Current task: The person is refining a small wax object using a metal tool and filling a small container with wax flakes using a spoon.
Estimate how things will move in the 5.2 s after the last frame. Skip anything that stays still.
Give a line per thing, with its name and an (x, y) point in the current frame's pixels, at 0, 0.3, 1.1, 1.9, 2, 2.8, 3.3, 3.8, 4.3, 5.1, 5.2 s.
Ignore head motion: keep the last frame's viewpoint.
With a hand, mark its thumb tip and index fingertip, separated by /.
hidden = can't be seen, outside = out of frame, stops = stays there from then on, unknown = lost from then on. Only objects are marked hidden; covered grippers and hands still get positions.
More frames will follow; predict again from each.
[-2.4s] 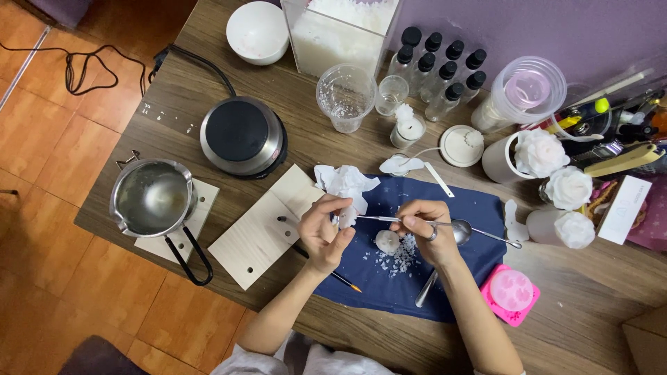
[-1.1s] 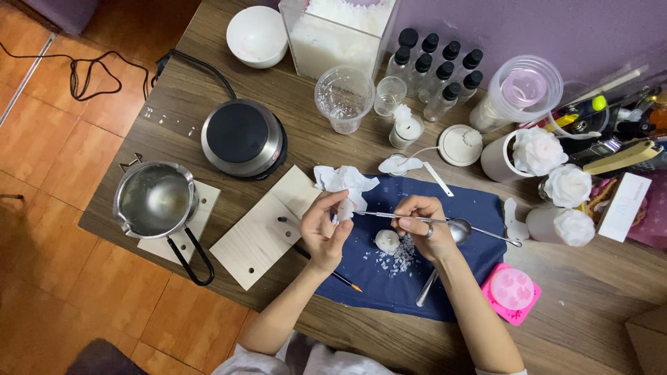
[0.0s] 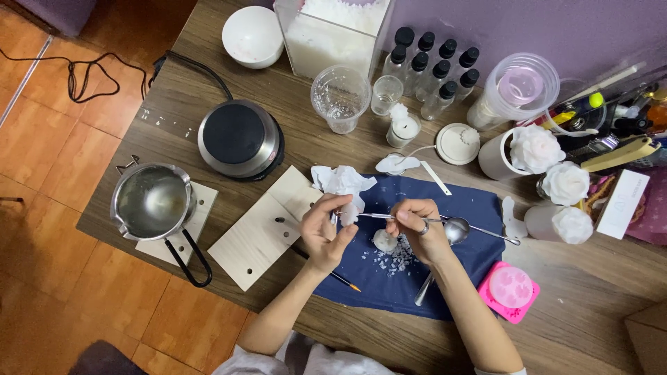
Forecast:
small white wax flower: (348, 214) (339, 210) (334, 192) (338, 187) (335, 184) (337, 189) (352, 206) (356, 212) (357, 211) (352, 206) (354, 205)
metal carving tool: (402, 218) (400, 216) (400, 214) (398, 208) (395, 220) (386, 253) (490, 262) (443, 267) (447, 285) (529, 297) (532, 274)
left hand: (355, 221)/(351, 196) (347, 218)/(339, 194) (337, 200)/(334, 178) (336, 195)/(335, 176) (334, 193)/(334, 174) (330, 194)/(336, 176) (362, 212)/(348, 192) (367, 212)/(355, 200) (370, 214)/(354, 203) (361, 215)/(350, 198) (360, 212)/(349, 195)
right hand: (396, 210)/(391, 222) (397, 212)/(390, 217) (391, 218)/(393, 209) (395, 212)/(395, 200) (383, 226)/(389, 216) (394, 254)/(381, 247) (477, 263)/(465, 249) (429, 271)/(418, 257) (429, 278)/(414, 266) (509, 292)/(491, 279) (508, 250)/(498, 244)

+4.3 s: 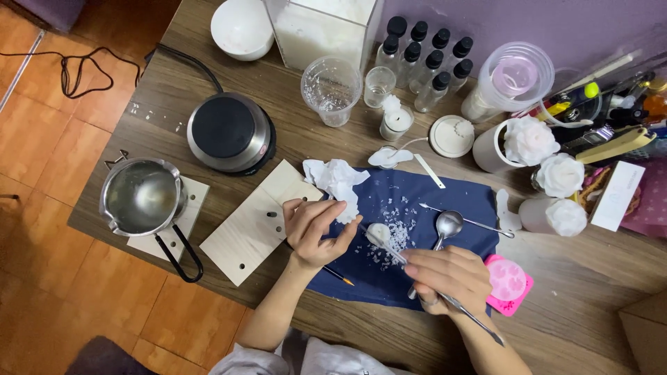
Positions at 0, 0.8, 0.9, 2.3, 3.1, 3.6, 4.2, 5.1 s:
small white wax flower: (347, 213) (342, 207) (344, 206) (340, 189) (339, 188) (342, 190) (347, 193) (383, 179)
metal carving tool: (438, 291) (522, 303) (527, 277) (443, 274) stops
flat white oblong wick holder: (390, 157) (390, 157) (390, 157) (390, 157) (384, 160) (389, 151) (394, 146) (398, 143)
left hand: (360, 216)/(344, 205) (351, 217)/(339, 200) (350, 214)/(339, 196) (330, 186)/(352, 177) (346, 195)/(347, 171) (355, 200)/(349, 170) (360, 203)/(356, 179) (393, 187)/(390, 167)
right hand: (419, 284)/(405, 271) (502, 297)/(485, 283) (502, 252)/(492, 246) (387, 175)/(395, 153) (392, 170)/(395, 152) (398, 162)/(402, 146) (400, 155)/(404, 136) (402, 153)/(406, 135)

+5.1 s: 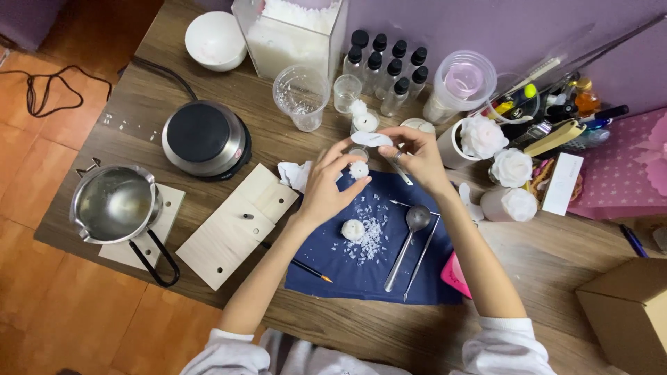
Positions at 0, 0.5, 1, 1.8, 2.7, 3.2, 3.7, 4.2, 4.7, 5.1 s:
small white wax flower: (359, 170) (363, 160) (363, 160) (325, 168) (367, 215) (414, 231) (414, 236) (410, 228) stops
flat white oblong wick holder: (371, 139) (370, 140) (408, 125) (381, 176) (391, 183) stops
tiny glass candle with long wick: (357, 156) (357, 156) (357, 156) (357, 156) (399, 236) (402, 237) (407, 237) stops
left hand: (368, 177)/(364, 159) (373, 169)/(368, 154) (374, 171)/(373, 151) (339, 171)/(332, 154) (377, 221)/(378, 198) (417, 245)/(418, 219) (418, 244)/(413, 223) (403, 231)/(415, 211) (403, 228)/(411, 212) (401, 224)/(411, 211)
right hand: (375, 148)/(378, 131) (376, 152)/(380, 134) (412, 134)/(413, 124) (360, 177)/(369, 149) (387, 243)/(405, 227) (416, 243)/(425, 223) (416, 233)/(416, 226) stops

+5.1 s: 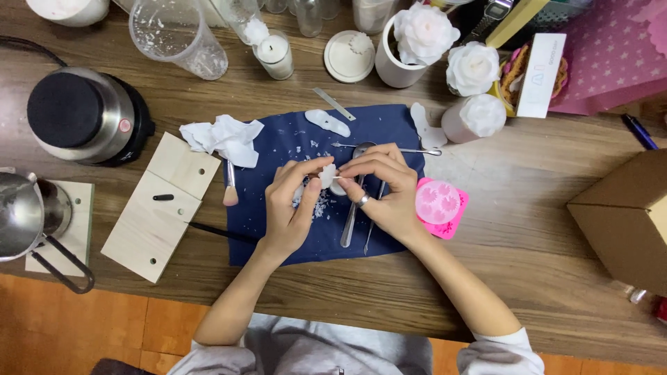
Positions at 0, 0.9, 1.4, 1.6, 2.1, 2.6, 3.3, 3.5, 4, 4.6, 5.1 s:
small white wax flower: (327, 175) (333, 177) (332, 180) (332, 181) (334, 183) (333, 184) (336, 185) (337, 185) stops
left hand: (316, 176)/(330, 156) (337, 182)/(336, 162) (338, 183)/(336, 165) (338, 182)/(337, 166) (340, 187)/(338, 169) (336, 187)/(334, 170) (341, 190)/(335, 178) (340, 189)/(337, 178) (340, 192)/(341, 177) (342, 190)/(346, 181) (345, 188)/(337, 174)
right hand: (337, 178)/(340, 174) (339, 178)/(342, 178) (337, 179)/(341, 178) (337, 180)/(341, 179) (339, 182)/(340, 179) (339, 181)/(340, 177) (343, 182)/(341, 181) (343, 184)/(342, 182) (341, 184)/(340, 183) (345, 181)/(341, 180) (355, 183)/(356, 170)

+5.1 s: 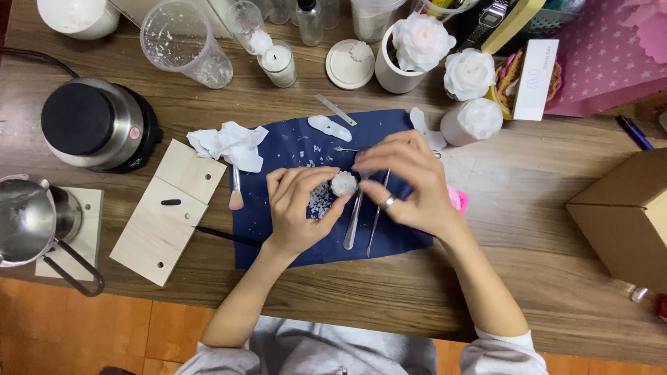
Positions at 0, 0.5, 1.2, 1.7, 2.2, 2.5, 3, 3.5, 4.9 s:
right hand: (356, 183)/(356, 170) (356, 181)/(342, 186) (350, 182)/(349, 191) (348, 184)/(348, 189) stops

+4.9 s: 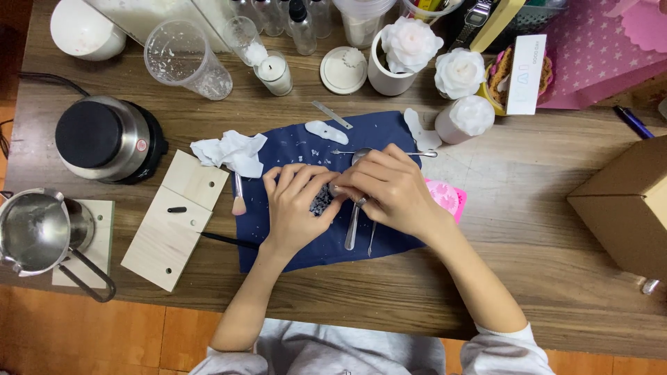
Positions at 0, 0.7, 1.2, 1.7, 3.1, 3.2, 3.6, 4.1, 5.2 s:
left hand: (340, 189)/(335, 174) (343, 192)/(335, 180) (343, 193)/(336, 180) (341, 191)/(335, 186) (336, 190)/(333, 189) (336, 191)/(334, 191) (335, 190)/(333, 192) (337, 190)/(334, 186) (335, 187)/(337, 186)

